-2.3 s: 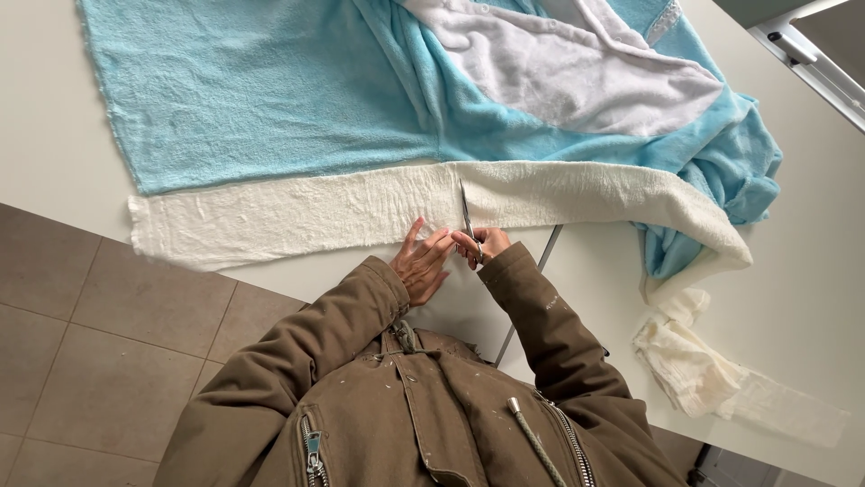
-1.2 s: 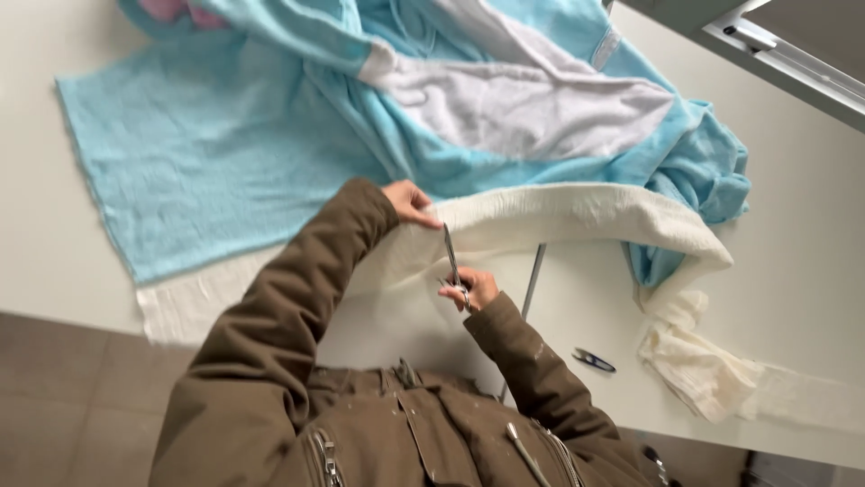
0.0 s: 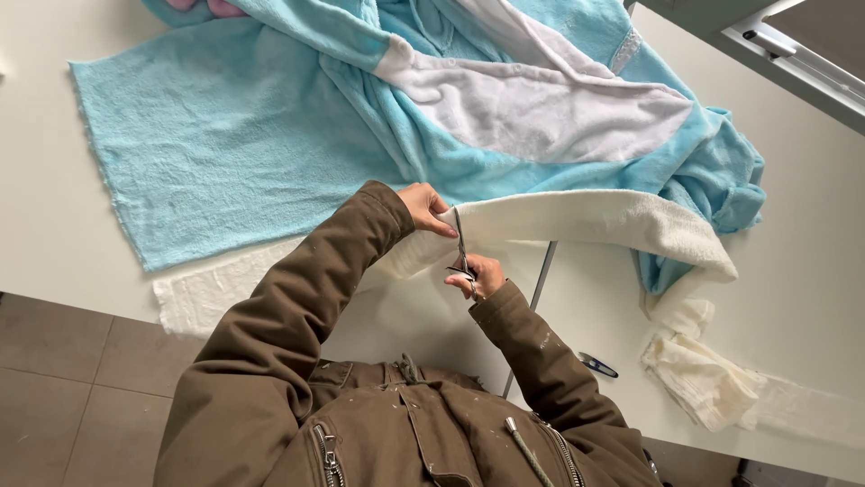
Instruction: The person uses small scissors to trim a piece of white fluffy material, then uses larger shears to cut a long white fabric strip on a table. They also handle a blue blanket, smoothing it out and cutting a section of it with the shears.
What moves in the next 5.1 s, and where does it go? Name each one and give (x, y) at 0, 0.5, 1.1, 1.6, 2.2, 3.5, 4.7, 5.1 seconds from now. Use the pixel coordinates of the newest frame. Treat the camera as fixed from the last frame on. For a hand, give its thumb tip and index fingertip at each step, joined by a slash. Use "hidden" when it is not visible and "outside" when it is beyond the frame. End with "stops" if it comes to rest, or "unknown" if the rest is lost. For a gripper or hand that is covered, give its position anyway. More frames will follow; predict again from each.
silver metal scissors: (464, 257) (463, 254) (530, 195) (535, 121) (484, 295) (244, 372) (236, 371) (231, 363)
short white fleece strip: (392, 261) (393, 262) (315, 270) (315, 270) (315, 270) (315, 270) (369, 287) (366, 286)
long white fleece strip: (624, 218) (623, 214) (613, 214) (586, 199) (290, 266) stops
blue and white fleece garment: (412, 115) (412, 115) (410, 118) (412, 93) (36, 201) stops
left hand: (452, 236)/(449, 227) (451, 243)/(447, 232) (299, 200)/(263, 148) (252, 127)/(220, 67) (187, 339)/(171, 326) (221, 326)/(232, 324) (237, 319)/(240, 324) (238, 321)/(241, 325)
right hand: (445, 280)/(457, 276) (444, 278)/(457, 274) (507, 190)/(531, 159) (501, 141)/(521, 122) (463, 305)/(485, 289) (222, 388)/(234, 393) (206, 381)/(228, 395) (202, 376)/(224, 395)

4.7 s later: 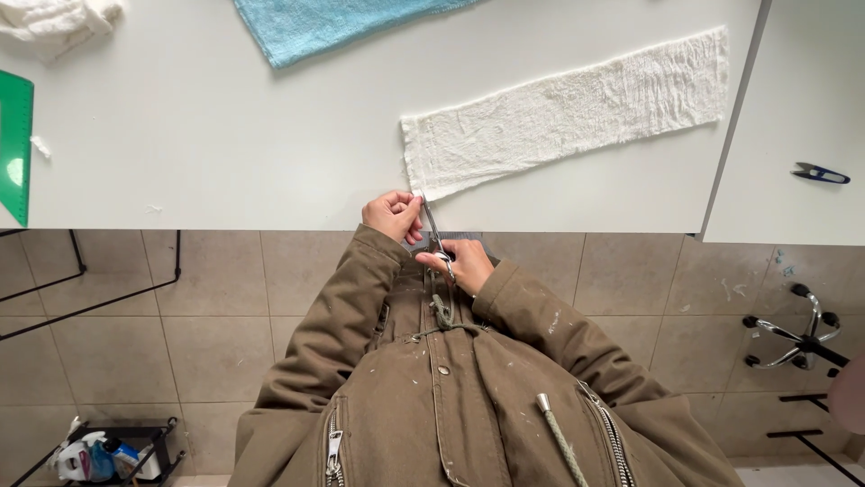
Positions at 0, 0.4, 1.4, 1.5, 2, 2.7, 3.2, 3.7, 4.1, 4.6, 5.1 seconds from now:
silver metal scissors: (439, 243) (434, 236) (426, 217) (424, 214) (423, 207) (419, 194) (416, 184) (411, 175) (406, 167) (405, 165) (398, 157)
short white fleece strip: (568, 114) (563, 114) (558, 114) (556, 115) (556, 116) (552, 114) stops
left hand: (419, 198)/(420, 204) (419, 200)/(420, 205) (415, 202)/(417, 206) (415, 202)/(416, 207) (413, 205)/(416, 207) (408, 209)/(414, 211) (410, 207)/(412, 216) (410, 208)/(411, 216) (411, 210)/(411, 217) (364, 146)/(361, 151) (380, 118)/(380, 122)
right hand: (419, 257)/(438, 268) (415, 252)/(435, 268) (406, 233)/(417, 247) (403, 231)/(414, 244) (403, 223)/(418, 239) (398, 207)/(422, 225) (396, 198)/(420, 213) (387, 191)/(416, 206) (382, 181)/(411, 197) (382, 179)/(407, 195) (378, 173)/(405, 192)

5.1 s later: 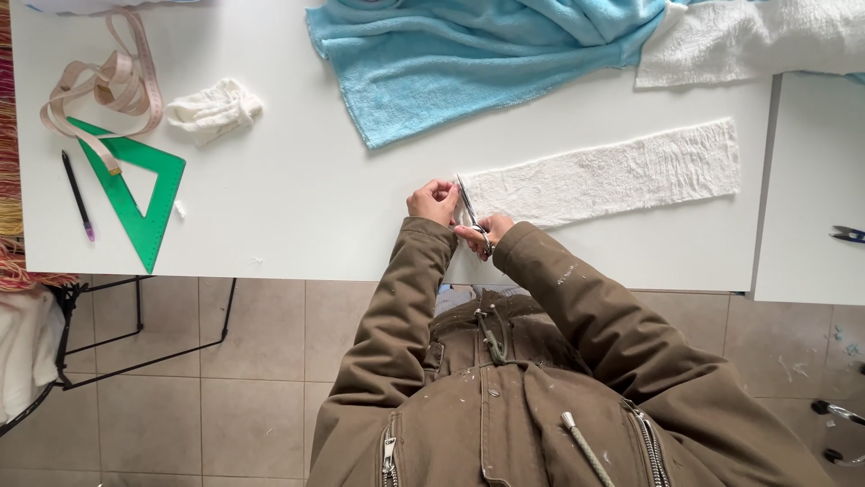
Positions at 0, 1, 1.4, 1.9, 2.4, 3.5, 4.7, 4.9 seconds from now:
silver metal scissors: (472, 216) (471, 211) (471, 207) (470, 205) (468, 206) (566, 242) (613, 291) (621, 285)
small white fleece scrap: (454, 193) (452, 186) (452, 185) (446, 181) (451, 188) (379, 237) hidden hidden
left hand: (456, 186)/(455, 189) (455, 188)/(454, 189) (455, 190)/(453, 194) (447, 181)/(434, 170) (451, 176)/(449, 172) (369, 229)/(369, 224) (210, 141)/(146, 112) (318, 179)/(279, 148)
right hand: (455, 229)/(475, 247) (451, 223)/(473, 238) (452, 219)/(473, 234) (452, 215)/(471, 231) (450, 217)/(471, 233) (558, 251)/(550, 265) (595, 292)/(585, 296) (591, 290)/(600, 289)

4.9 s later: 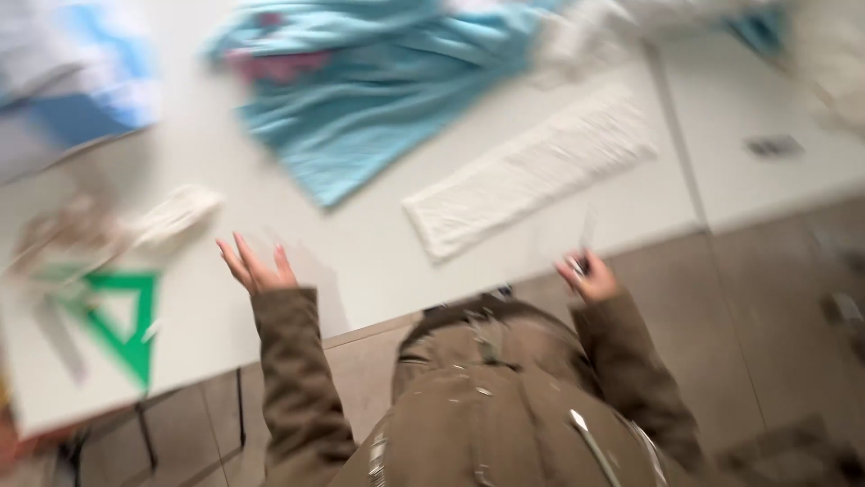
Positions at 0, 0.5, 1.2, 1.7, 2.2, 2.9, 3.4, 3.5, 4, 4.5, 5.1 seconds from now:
silver metal scissors: (584, 254) (592, 157) (740, 135) (747, 150) stops
short white fleece strip: (530, 172) (530, 172) (530, 172) (530, 172) (530, 172) (530, 172) (530, 172) (530, 172) (530, 172) (530, 172) (512, 130)
long white fleece strip: (662, 16) (662, 16) outside outside (656, 65) (633, 188) (613, 157) (624, 137) (627, 138) (658, 108) (658, 108)
left hand: (281, 249)/(236, 233) (480, 243)/(469, 207) (555, 15)/outside outside (392, 149)/(377, 156) (451, 240)/(445, 238) (398, 212)/(392, 213) (393, 227)/(388, 228) (379, 252)/(370, 244) (466, 248)/(430, 214) (415, 177)/(399, 179)
right hand: (559, 268)/(567, 264) (584, 176)/(605, 150) (747, 167)/(765, 127) (647, 142)/(644, 115) (777, 39)/(721, 33) (715, 124)/(696, 121) (714, 74)/(685, 72) (750, 78)/(730, 70) (788, 92)/(807, 77) (659, 138)/(680, 102) (610, 80)/(618, 74)

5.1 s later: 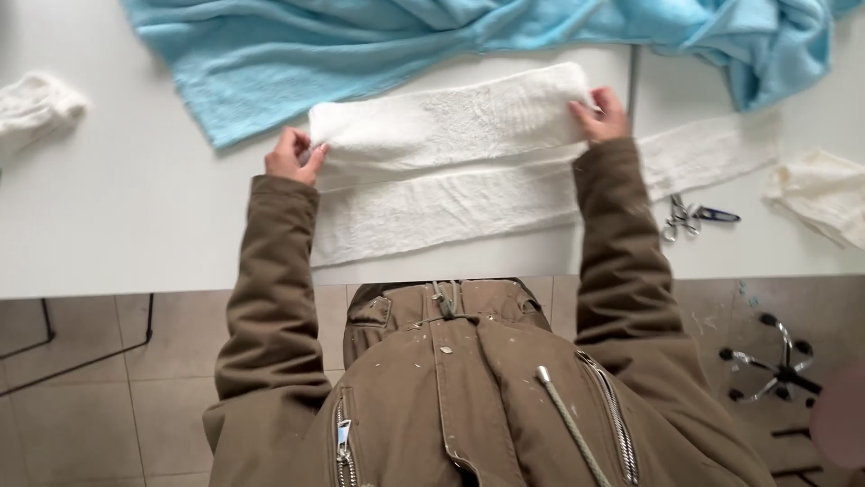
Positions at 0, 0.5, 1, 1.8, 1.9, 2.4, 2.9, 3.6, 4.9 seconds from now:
silver metal scissors: (679, 218) (679, 218) (679, 218) (679, 218) (679, 218) (679, 218) (679, 218) (683, 213) (581, 269)
short white fleece strip: (449, 124) (437, 210) (441, 213) (447, 211) (447, 210) (439, 206) (429, 220) stops
left hand: (324, 148)/(305, 145) (314, 239)/(301, 230) (312, 243)/(299, 211) (277, 249)/(254, 218) (324, 240)/(305, 210) (368, 227)/(345, 190) (406, 234)/(375, 189) (561, 221)/(563, 183) (578, 208)/(571, 167)
right hand: (570, 101)/(582, 95) (559, 190)/(575, 173) (565, 190)/(575, 177) (566, 192)/(579, 180) (565, 190)/(574, 179) (580, 179)/(580, 175) (642, 199)/(650, 191) (678, 221)/(698, 219) (586, 296)/(571, 273)

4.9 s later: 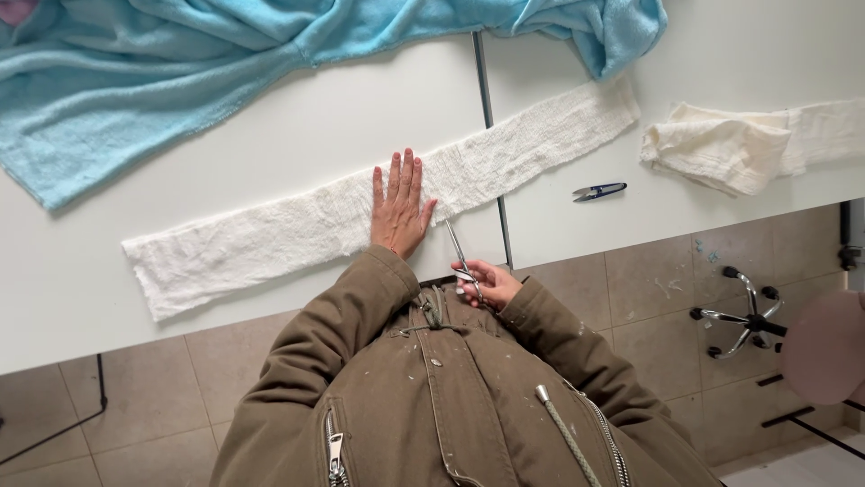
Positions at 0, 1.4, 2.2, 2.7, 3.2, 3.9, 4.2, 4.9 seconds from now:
silver metal scissors: (461, 261) (448, 251) (445, 242) (447, 242) (441, 231) (439, 224) (441, 222) (436, 211)
left hand: (435, 200)/(417, 160) (420, 195)/(405, 157) (420, 197)/(404, 159) (418, 198)/(403, 158) (417, 198)/(403, 158) (419, 208)/(410, 171) stops
right hand: (465, 288)/(452, 266) (429, 263)/(445, 275) (427, 255)/(440, 268) (428, 254)/(447, 267) (422, 242)/(438, 254) (425, 237)/(441, 251) (424, 237)/(443, 248) (419, 224)/(441, 238)

